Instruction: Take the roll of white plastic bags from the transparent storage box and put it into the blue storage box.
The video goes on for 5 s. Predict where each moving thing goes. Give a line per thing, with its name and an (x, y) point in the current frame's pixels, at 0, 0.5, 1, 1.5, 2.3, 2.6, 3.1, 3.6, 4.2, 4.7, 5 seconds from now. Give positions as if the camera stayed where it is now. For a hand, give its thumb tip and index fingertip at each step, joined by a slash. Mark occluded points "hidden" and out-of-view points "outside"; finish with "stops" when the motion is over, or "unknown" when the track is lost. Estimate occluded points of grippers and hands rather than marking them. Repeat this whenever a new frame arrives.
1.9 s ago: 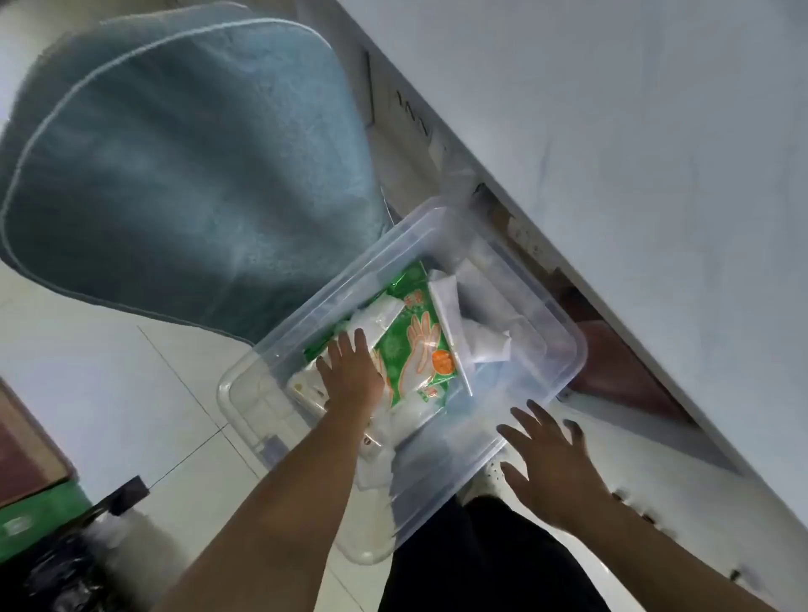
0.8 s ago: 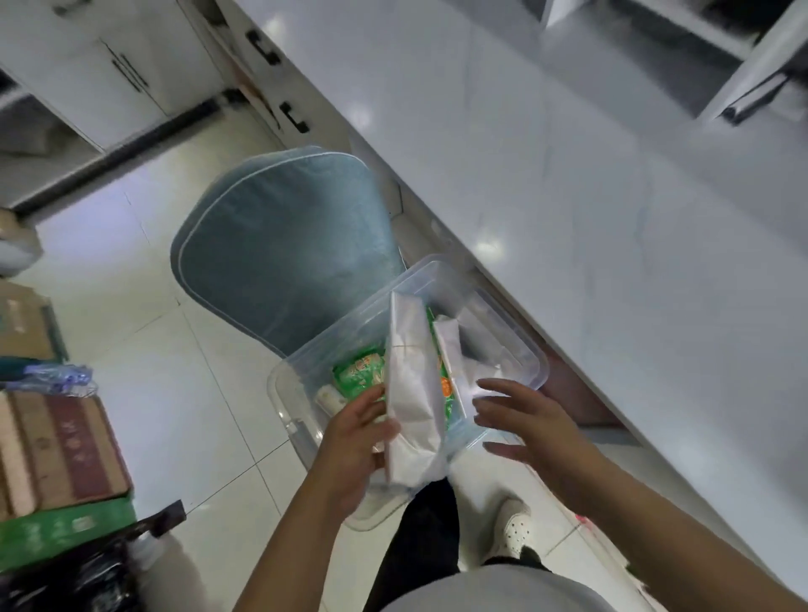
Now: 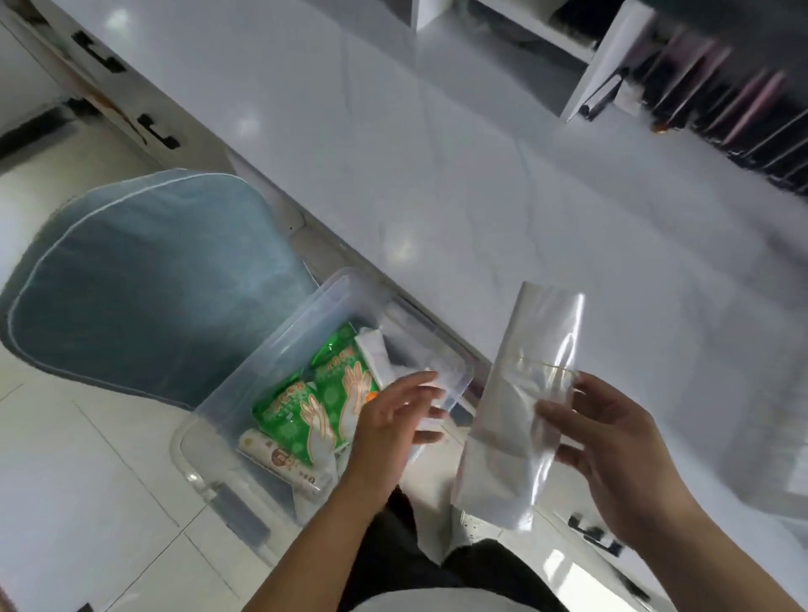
large rubber-banded roll of white plastic bags: (521, 405) (548, 341) (553, 351) (599, 358) outside outside (683, 383) (679, 394) outside outside outside
narrow rubber-banded roll of white plastic bags: (376, 360) (376, 360) (380, 370) (369, 264) (665, 391) (657, 390) (626, 370) (620, 382) hidden hidden hidden
left hand: (436, 404)/(444, 383) (389, 374)/(368, 382) (383, 379)/(378, 381) (371, 306)/(371, 304) (607, 361)/(637, 375) (610, 391)/(632, 358) (645, 406)/(655, 374) (651, 373)/(625, 355) outside outside outside
right hand: (540, 410)/(534, 380) (564, 338)/(566, 317) (568, 349)/(570, 333) (621, 358)/(616, 336) outside (793, 384)/(786, 359) (671, 384)/(667, 344) (660, 417)/(665, 390) outside outside outside

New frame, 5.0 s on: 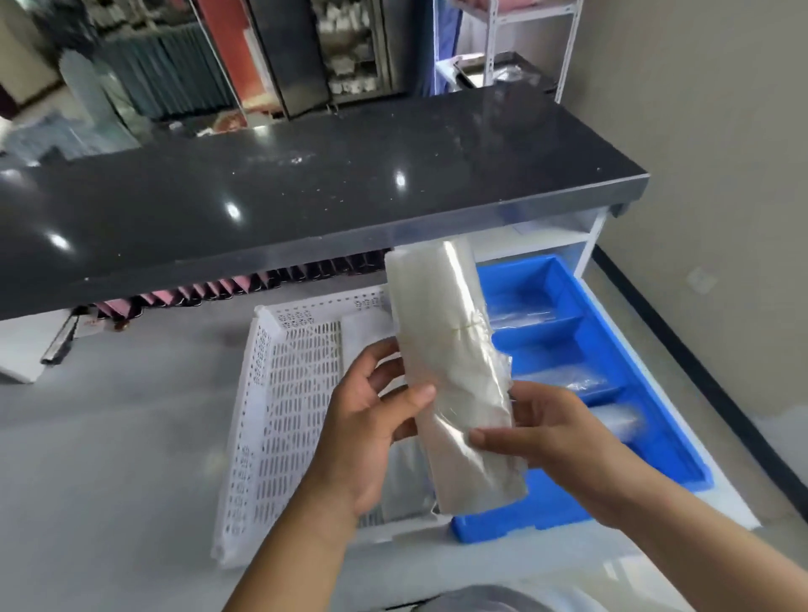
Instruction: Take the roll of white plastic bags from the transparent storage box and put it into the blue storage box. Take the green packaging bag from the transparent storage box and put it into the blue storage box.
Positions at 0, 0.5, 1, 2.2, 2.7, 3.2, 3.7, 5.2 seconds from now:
large rubber-banded roll of white plastic bags: (454, 376) (567, 282) (552, 328) (526, 340) (512, 342) hidden hidden hidden
left hand: (429, 390)/(416, 342) (475, 305)/(509, 179) (490, 340)/(505, 310) (470, 359)/(464, 318) (312, 534)/(256, 486) outside outside outside
right hand: (468, 439)/(461, 417) (573, 319)/(594, 324) (579, 320)/(553, 308) (548, 345)/(535, 310) (373, 451)/(356, 406) outside outside outside

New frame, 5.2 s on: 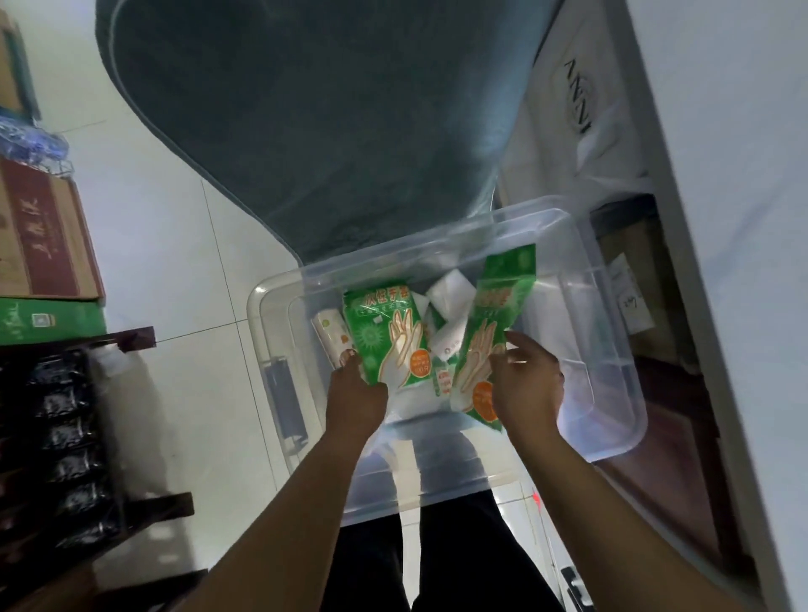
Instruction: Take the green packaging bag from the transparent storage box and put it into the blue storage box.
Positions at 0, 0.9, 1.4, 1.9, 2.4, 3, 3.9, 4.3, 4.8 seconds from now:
green disposable glove packet: (492, 334) (486, 364) (525, 571) outside outside hidden hidden outside hidden
green disposable glove packet with white sticker: (389, 336) (395, 339) (346, 436) (439, 606) outside outside outside outside hidden
left hand: (380, 385)/(366, 362) (378, 347)/(378, 333) (310, 502)/(302, 452) outside outside outside outside outside unknown
right hand: (500, 352)/(501, 335) (495, 396)/(494, 376) outside/(552, 581) outside outside outside outside outside unknown

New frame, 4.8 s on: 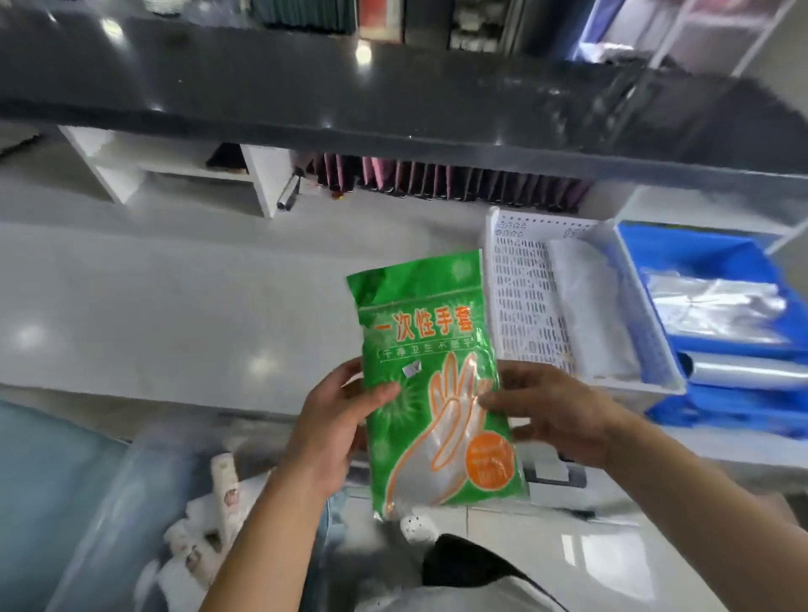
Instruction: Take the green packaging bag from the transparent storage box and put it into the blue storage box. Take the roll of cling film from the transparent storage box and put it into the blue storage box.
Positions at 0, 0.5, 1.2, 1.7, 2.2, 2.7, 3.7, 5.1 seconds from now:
green disposable glove packet with white sticker: (436, 385) (671, 460) outside outside (724, 250) (726, 260) (711, 243) (711, 243)
left hand: (399, 390)/(388, 363) (624, 451)/(606, 406) outside outside (693, 232)/(710, 231) (679, 244)/(690, 244) outside/(738, 276) outside
right hand: (480, 402)/(464, 388) (722, 523)/(685, 497) outside outside (772, 271)/(757, 250) (793, 250)/(770, 252) outside outside

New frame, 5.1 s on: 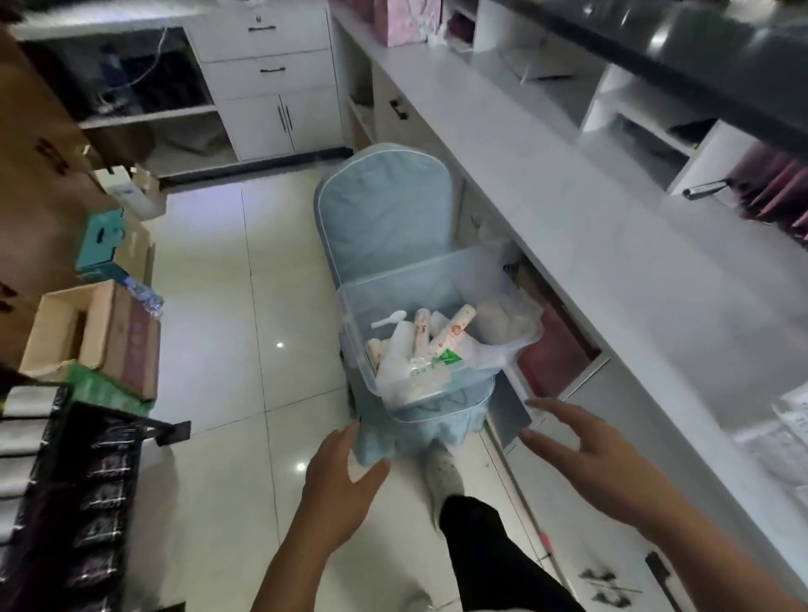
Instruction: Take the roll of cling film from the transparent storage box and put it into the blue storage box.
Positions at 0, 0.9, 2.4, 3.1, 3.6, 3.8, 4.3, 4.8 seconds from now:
long cling film roll with brown label: (422, 333) (422, 333) (387, 305) (366, 264) (405, 268) (489, 311) outside outside
white cling film roll with printed label: (452, 331) (452, 331) (454, 330) (428, 297) (478, 341) (572, 422) outside outside
left hand: (387, 458)/(359, 420) (406, 309)/(399, 307) (397, 310)/(383, 303) (375, 276)/(361, 263) (412, 296)/(420, 274) (487, 343)/(502, 319) outside outside
right hand: (520, 431)/(521, 397) (454, 341)/(460, 345) (441, 316)/(459, 330) (414, 291)/(430, 288) (455, 333)/(487, 320) (541, 406)/(593, 402) outside unknown

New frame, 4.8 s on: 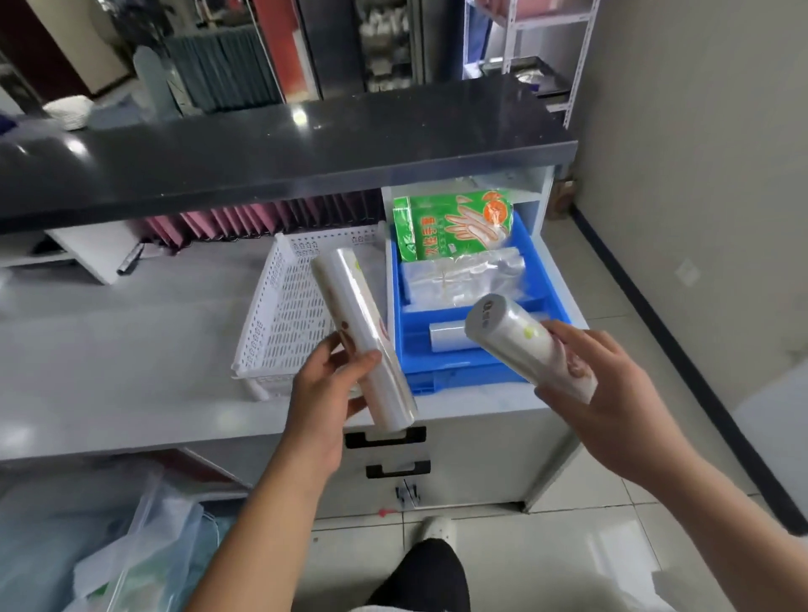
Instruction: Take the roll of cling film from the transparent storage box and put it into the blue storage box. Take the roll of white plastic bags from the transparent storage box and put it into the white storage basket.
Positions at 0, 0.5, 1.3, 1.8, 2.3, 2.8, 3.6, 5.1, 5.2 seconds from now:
long cling film roll with brown label: (365, 339) (329, 262) (378, 241) (467, 255) (521, 296) (524, 298) (441, 355) hidden hidden
white cling film roll with printed label: (535, 350) (486, 340) (500, 347) (502, 352) (502, 352) (502, 352) (502, 352) hidden hidden
left hand: (377, 354)/(365, 327) (341, 285)/(334, 268) (380, 286)/(373, 260) (452, 308)/(448, 268) (493, 331)/(507, 300) (509, 336)/(507, 301) (251, 585)/(196, 526) outside outside
right hand: (538, 391)/(535, 328) (504, 330)/(469, 311) (473, 332)/(483, 345) (508, 330)/(499, 334) (586, 329)/(580, 294) (590, 322)/(570, 296) (311, 511)/(296, 452) outside outside

